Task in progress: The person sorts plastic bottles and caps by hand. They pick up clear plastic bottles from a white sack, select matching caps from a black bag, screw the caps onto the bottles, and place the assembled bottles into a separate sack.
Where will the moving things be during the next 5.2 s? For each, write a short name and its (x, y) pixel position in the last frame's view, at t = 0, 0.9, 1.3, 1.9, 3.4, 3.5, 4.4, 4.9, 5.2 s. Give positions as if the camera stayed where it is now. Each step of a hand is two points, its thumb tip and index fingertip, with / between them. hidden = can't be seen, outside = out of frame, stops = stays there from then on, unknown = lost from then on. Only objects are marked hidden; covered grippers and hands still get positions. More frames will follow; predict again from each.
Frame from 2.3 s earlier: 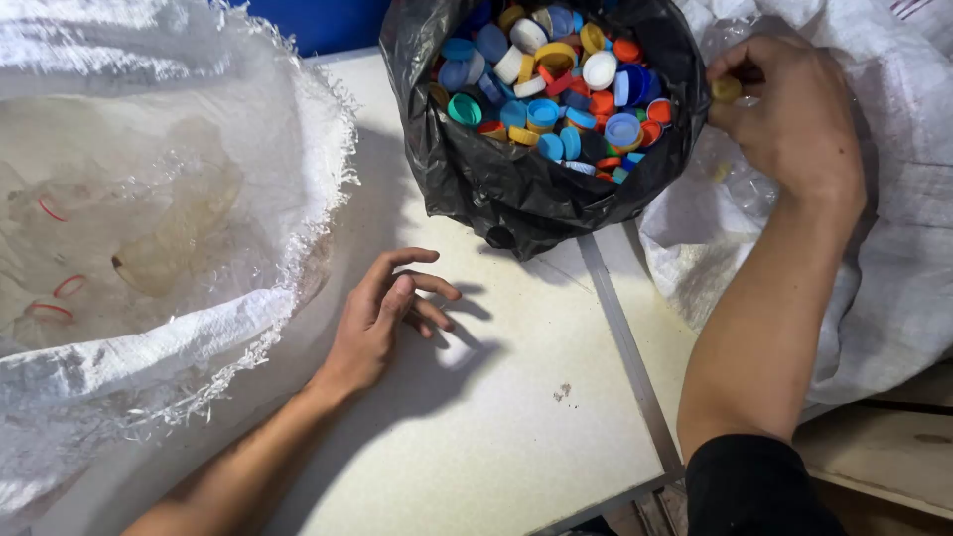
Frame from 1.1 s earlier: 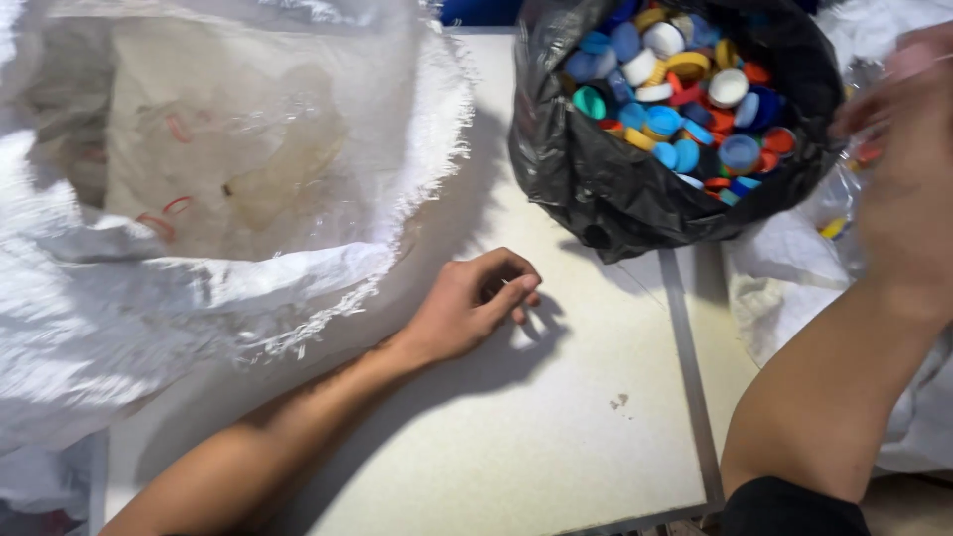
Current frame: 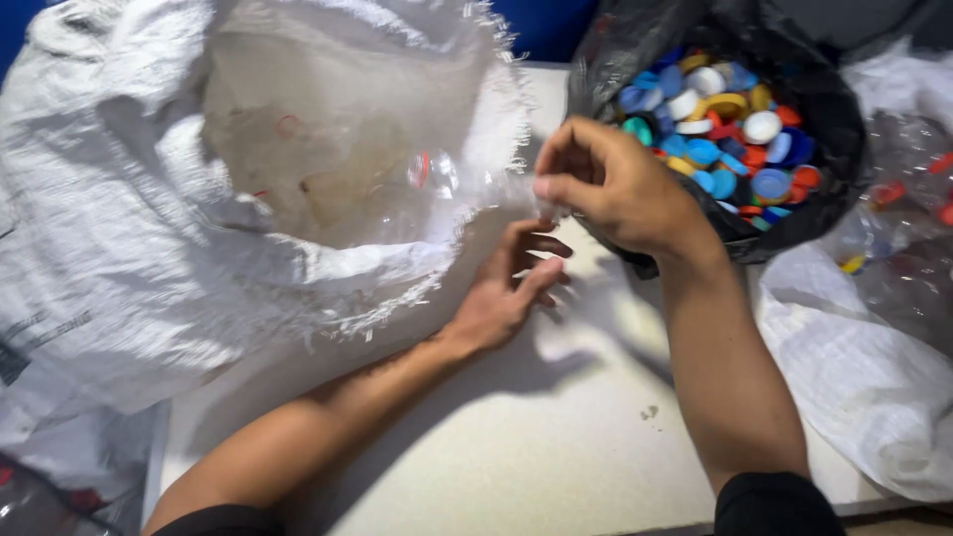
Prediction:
clear bottle with red neck ring: (479, 186) (555, 236) (551, 231) (544, 228) (554, 240) (556, 243) (561, 246) outside (952, 151)
red-orange bottle cap: hidden (721, 111) (708, 113) (590, 177) hidden hidden (589, 202) outside outside
left hand: (555, 260)/(550, 228) (552, 266)/(552, 216) (550, 261)/(541, 200) (537, 251)/(539, 213) (537, 252)/(554, 224) (537, 253)/(559, 228) (557, 278)/(543, 228) (539, 252)/(531, 191) (537, 250)/(535, 196)
right hand: (538, 188)/(542, 175) (698, 129)/(725, 105) (717, 104)/(723, 104) (582, 186)/(577, 161) (561, 192)/(569, 184) (570, 198)/(569, 180) (580, 221)/(592, 213) outside unknown

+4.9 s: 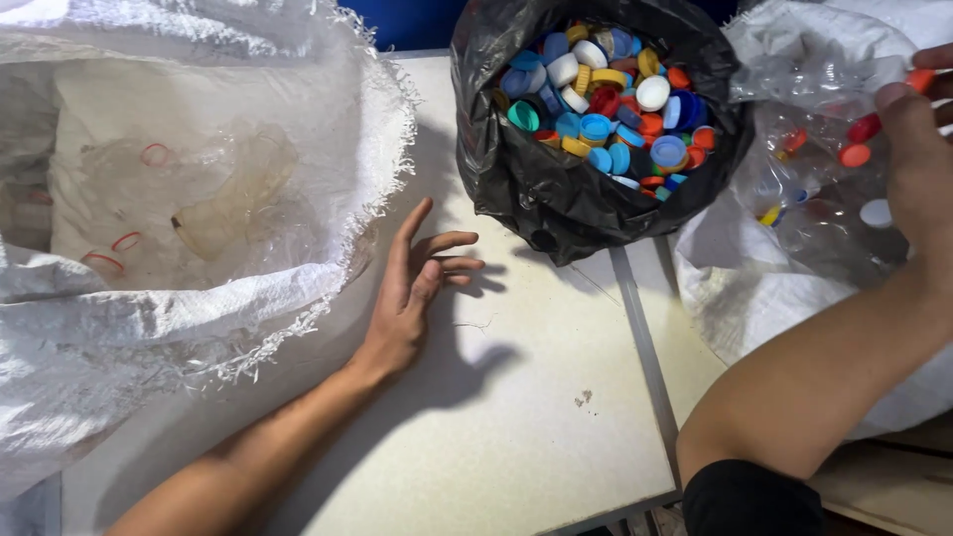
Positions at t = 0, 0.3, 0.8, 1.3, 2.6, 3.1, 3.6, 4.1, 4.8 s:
clear bottle with red neck ring: (834, 86) (830, 95) (826, 107) (785, 127) hidden hidden hidden hidden hidden
red-orange bottle cap: (920, 80) (905, 96) (887, 115) (806, 161) hidden (808, 158) stops
small crumpled clear bottle with red neck ring: (146, 168) (146, 168) (146, 168) (146, 168) (146, 168) (449, 251) (454, 274) (448, 273) (445, 276)
red-orange bottle cap: hidden hidden hidden hidden hidden (650, 82) (664, 77) (676, 73) (665, 66)
left hand: (434, 264)/(425, 198) (432, 262)/(432, 203) (430, 262)/(433, 206) (428, 262)/(434, 207) (444, 272)/(447, 239) (445, 259)/(445, 234) (442, 269)/(456, 249) (437, 264)/(454, 260) (439, 263)/(452, 264)

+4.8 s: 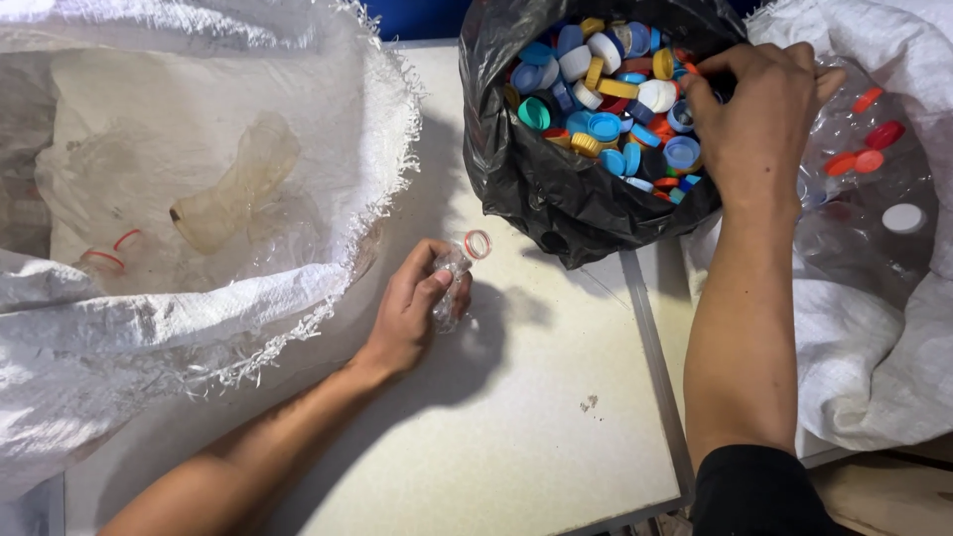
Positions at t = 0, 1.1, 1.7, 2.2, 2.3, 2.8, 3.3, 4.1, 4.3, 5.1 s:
small crumpled clear bottle with red neck ring: (453, 284) (446, 293) (446, 294) (443, 294) (445, 294) (638, 170) (875, 122) (816, 104) (816, 104) hidden
red-orange bottle cap: (688, 70) (461, 253) (458, 249) (457, 252) (458, 252) (725, 145) (918, 129) (848, 116) stops
left hand: (447, 270)/(459, 270) (442, 262)/(457, 243) (441, 260)/(458, 246) (438, 258)/(454, 246) (438, 258)/(454, 246) (411, 266)/(438, 207) (421, 263)/(448, 207) (435, 261)/(445, 206) (458, 271)/(461, 227) (464, 269)/(463, 256)
right hand: (697, 96)/(708, 82) (476, 267)/(455, 233) (459, 267)/(470, 243) (464, 268)/(468, 244) (453, 263)/(473, 246) (719, 179)/(734, 149) (903, 147)/(938, 107) (910, 122)/(915, 102) (913, 81)/(898, 70) (306, 195)/(320, 178)

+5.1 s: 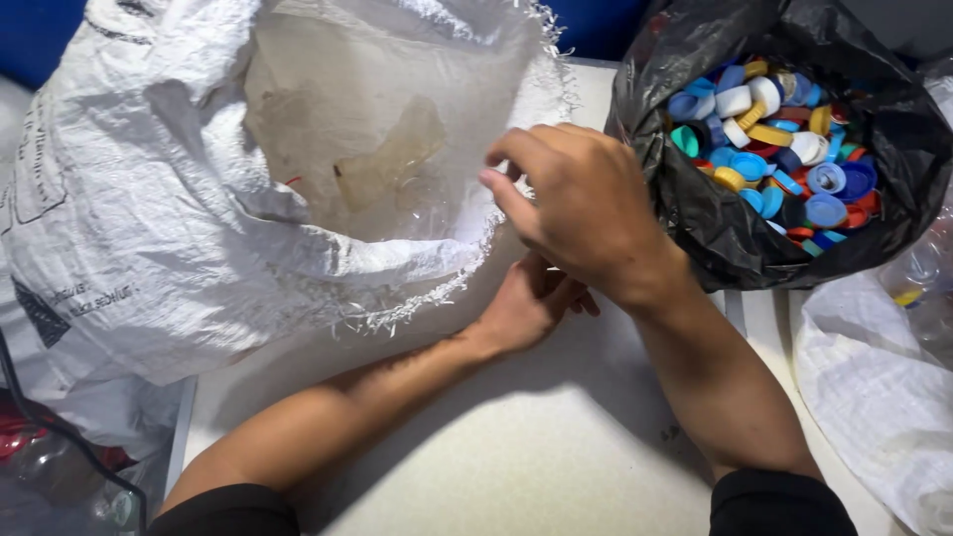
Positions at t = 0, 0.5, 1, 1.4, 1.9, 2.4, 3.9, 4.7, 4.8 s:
yellowish clear plastic bottle: (390, 161) (390, 161) (549, 242) (582, 341) (570, 312) (574, 305) (577, 311) stops
left hand: (583, 273)/(581, 260) (571, 279)/(576, 254) (561, 250)/(586, 257) (592, 300)/(609, 307) (583, 286)/(595, 253) (588, 288)/(601, 259) (590, 297)/(602, 263) stops
right hand: (488, 173)/(501, 160) (445, 160)/(403, 126) (623, 266)/(626, 235) (648, 355)/(631, 326) (858, 165)/(862, 143) (797, 191)/(812, 172) (866, 176)/(866, 132) (815, 208)/(823, 178) (815, 221)/(823, 182)

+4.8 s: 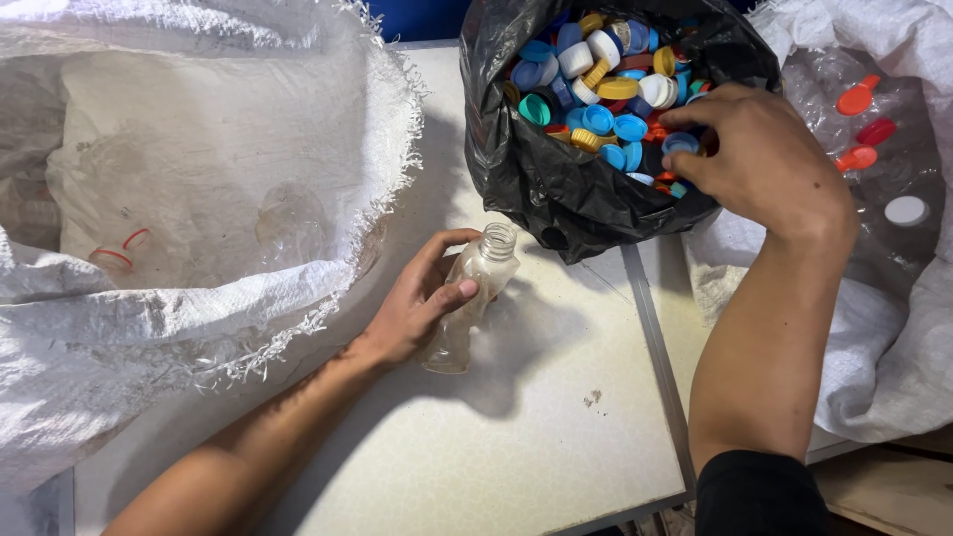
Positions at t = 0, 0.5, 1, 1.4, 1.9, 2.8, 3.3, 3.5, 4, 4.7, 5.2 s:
yellowish clear plastic bottle: (471, 301) (471, 303) (465, 308) (467, 316) (468, 320) (905, 163) (885, 140) (881, 136) hidden hidden hidden
pale blue bottle cap: (681, 146) (602, 166) (503, 243) (504, 268) (513, 264) (935, 183) (867, 173) (857, 179) (812, 205) stops
clear plastic bottle with bare neck: (293, 225) (293, 225) (293, 225) (293, 225) (293, 225) (293, 225) (293, 225) (293, 225) (293, 225) (275, 140) (489, 210)
left hand: (475, 287)/(481, 241) (476, 288)/(481, 242) (477, 293)/(485, 246) (484, 298)/(488, 248) (491, 307)/(493, 262) (454, 256)/(482, 218) (457, 258)/(485, 220) (459, 260)/(484, 224) (476, 270)/(491, 263) (470, 270)/(477, 251) (475, 290)/(406, 189)
right hand: (669, 162)/(668, 124) (599, 190)/(603, 132) (504, 277)/(497, 232) (475, 261)/(522, 249) (497, 290)/(503, 255) (887, 193)/(929, 161) (846, 198)/(869, 153) (863, 193)/(880, 168) (524, 193)/(528, 133) (301, 231)/(296, 177) (459, 199)/(492, 197)

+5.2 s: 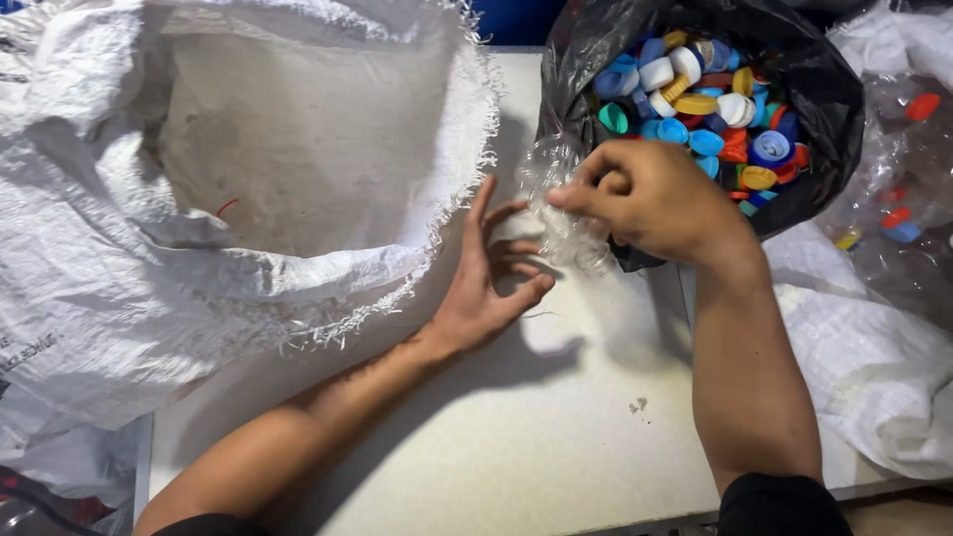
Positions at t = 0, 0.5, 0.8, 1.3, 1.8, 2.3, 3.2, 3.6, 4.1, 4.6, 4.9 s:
clear plastic bottle with bare neck: (566, 208) (515, 262) (512, 276) (518, 289) (518, 289) (519, 292) stops
white bottle cap: (736, 110) (736, 110) (736, 110) (765, 101) (566, 206) (555, 231) (738, 103) hidden hidden hidden hidden
white bottle cap: (657, 73) (657, 73) (657, 73) (657, 73) (657, 73) (657, 73) (657, 73) (656, 72) (656, 72) (676, 95) (726, 64)
left hand: (548, 283)/(492, 181) (542, 283)/(520, 222) (512, 249)/(517, 225) (505, 240)/(512, 220) (507, 245)/(525, 226) (513, 247)/(531, 230) stops
right hand: (551, 193)/(577, 194) (664, 144)/(659, 143) (764, 120)/(769, 83) (749, 119)/(783, 84) (579, 219)/(594, 194) (568, 250)/(548, 209) (737, 121)/(758, 66) (655, 112)/(650, 71) (645, 117)/(646, 78) (660, 121)/(662, 83) (681, 115)/(715, 52)

